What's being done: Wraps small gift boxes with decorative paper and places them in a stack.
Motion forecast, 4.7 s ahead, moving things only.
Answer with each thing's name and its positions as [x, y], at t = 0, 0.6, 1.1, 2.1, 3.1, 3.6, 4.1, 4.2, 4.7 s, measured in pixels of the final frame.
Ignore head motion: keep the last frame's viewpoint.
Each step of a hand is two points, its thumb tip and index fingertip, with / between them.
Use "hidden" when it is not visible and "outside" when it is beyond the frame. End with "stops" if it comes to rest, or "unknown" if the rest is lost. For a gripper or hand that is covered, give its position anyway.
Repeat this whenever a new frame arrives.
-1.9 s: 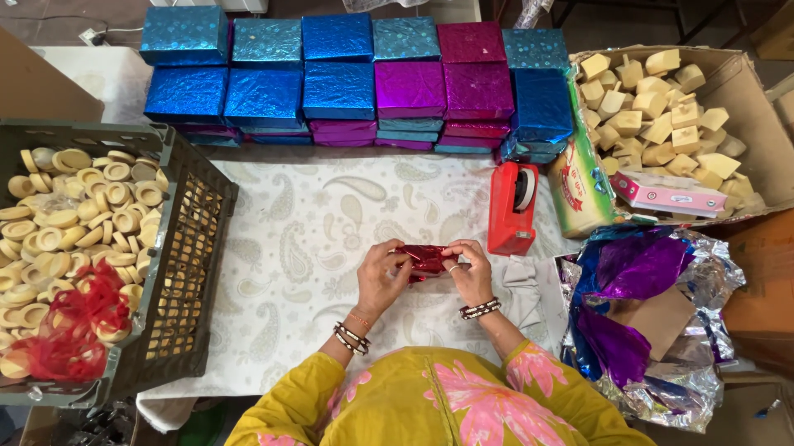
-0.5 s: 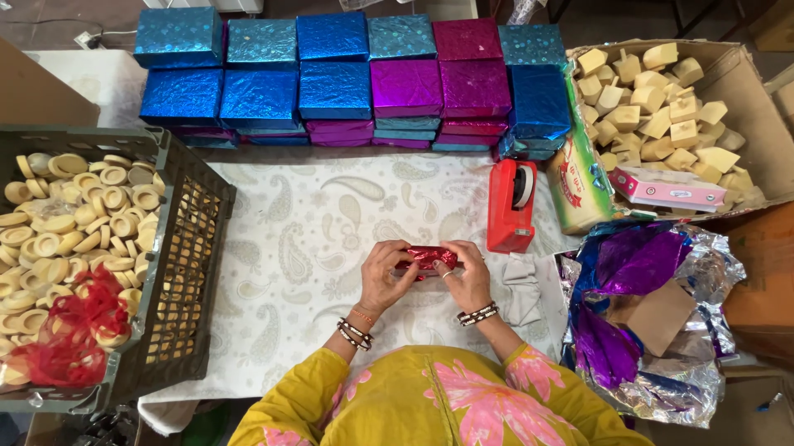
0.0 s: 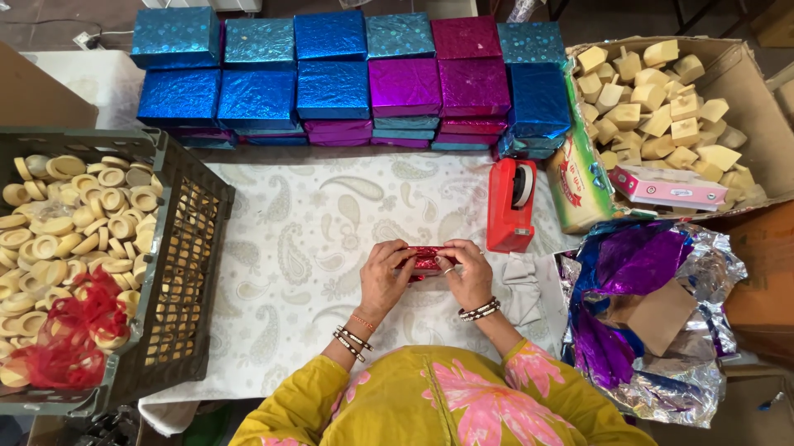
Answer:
right hand: [439, 259]/[441, 252] [440, 263]/[441, 255] [442, 260]/[440, 255] [437, 263]/[436, 257] [446, 260]/[445, 249] [446, 268]/[446, 258] [445, 272]/[447, 259] [447, 269]/[446, 257] [457, 266]/[447, 253]

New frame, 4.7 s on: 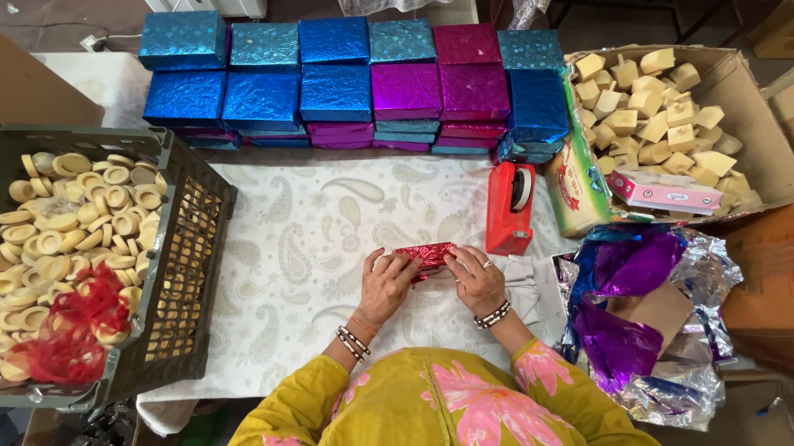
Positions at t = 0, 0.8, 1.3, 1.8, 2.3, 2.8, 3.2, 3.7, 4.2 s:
right hand: [458, 269]/[448, 256] [527, 225]/[531, 224] [519, 224]/[523, 226] [525, 227]/[528, 221] [520, 243]/[528, 243] [533, 236]/[521, 243] [523, 243]/[521, 246] stops

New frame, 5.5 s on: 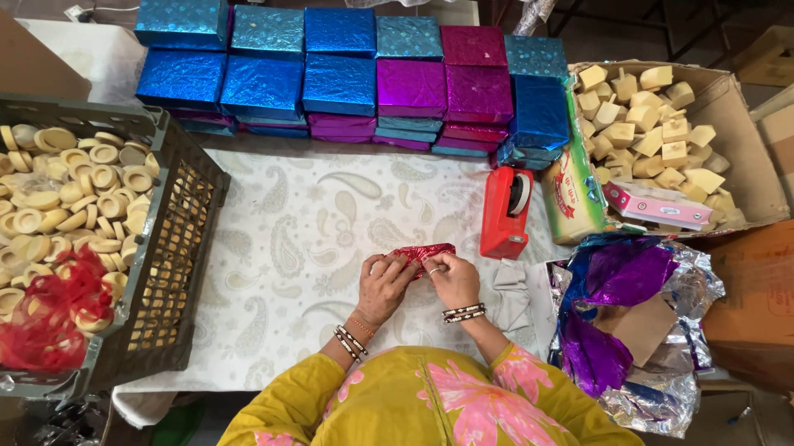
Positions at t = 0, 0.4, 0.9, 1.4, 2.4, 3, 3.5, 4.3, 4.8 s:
red foil-wrapped gift box: [422, 256] [419, 257] [422, 258] [413, 257] [421, 260] [421, 262] [422, 261] [400, 251] [362, 247]
left hand: [408, 275]/[415, 262] [411, 276]/[415, 264] [410, 276]/[416, 263] [410, 280]/[415, 270] [409, 279]/[415, 267] [410, 277]/[413, 263] [410, 279]/[411, 265] [384, 268]/[379, 250] [336, 258]/[313, 247]
right hand: [427, 261]/[429, 265] [428, 265]/[436, 267] [432, 269]/[432, 275] [427, 265]/[433, 274] [435, 279]/[448, 286] [439, 299]/[450, 303] stops

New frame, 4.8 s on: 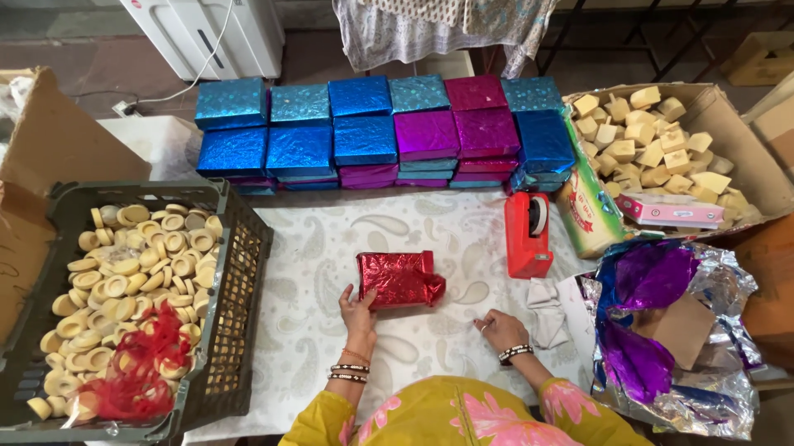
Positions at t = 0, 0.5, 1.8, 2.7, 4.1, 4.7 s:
red foil-wrapped gift box: [398, 279] [429, 277] [444, 305] [443, 307] [443, 305] [437, 299]
left hand: [376, 291]/[352, 284] [400, 298]/[380, 287] [425, 292]/[427, 279] [431, 329]/[431, 287] [435, 286]/[440, 271] [430, 314]/[422, 269]
right hand: [474, 323]/[487, 328] [450, 297]/[443, 297] [447, 325]/[453, 292] [444, 323]/[451, 294] [445, 318]/[453, 292] [439, 318]/[450, 288]

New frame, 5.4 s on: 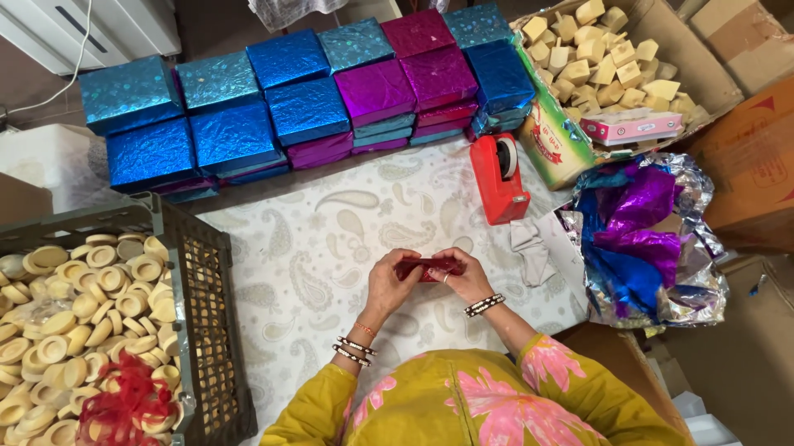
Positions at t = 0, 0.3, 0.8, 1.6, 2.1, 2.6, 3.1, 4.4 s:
left hand: [419, 269]/[416, 253] [419, 265]/[418, 252] [425, 274]/[422, 255] [427, 281]/[424, 253] [419, 268]/[387, 230] [422, 266]/[388, 234] [422, 266]/[394, 236] [417, 269]/[389, 252]
right hand: [434, 273]/[435, 259] [432, 269]/[434, 260] [434, 267]/[435, 258] [446, 279]/[458, 248] [437, 270]/[447, 250] [442, 271]/[457, 253] [446, 270]/[453, 265] [441, 262]/[448, 241]

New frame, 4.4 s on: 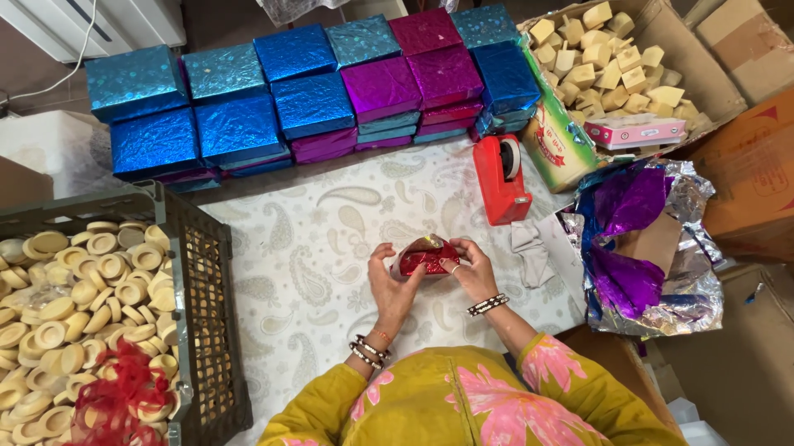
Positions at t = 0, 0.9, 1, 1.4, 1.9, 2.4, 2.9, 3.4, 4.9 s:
left hand: [420, 267]/[392, 250] [414, 269]/[413, 262] [412, 267]/[407, 254] [410, 265]/[408, 239] [409, 269]/[418, 259] [410, 272]/[417, 264] stops
right hand: [444, 261]/[451, 240] [444, 261]/[447, 249] [444, 262]/[446, 250] [442, 262]/[445, 252] [446, 264]/[444, 258] [448, 267]/[445, 260] [442, 275]/[444, 268] [438, 277]/[441, 262] [444, 268]/[444, 263]

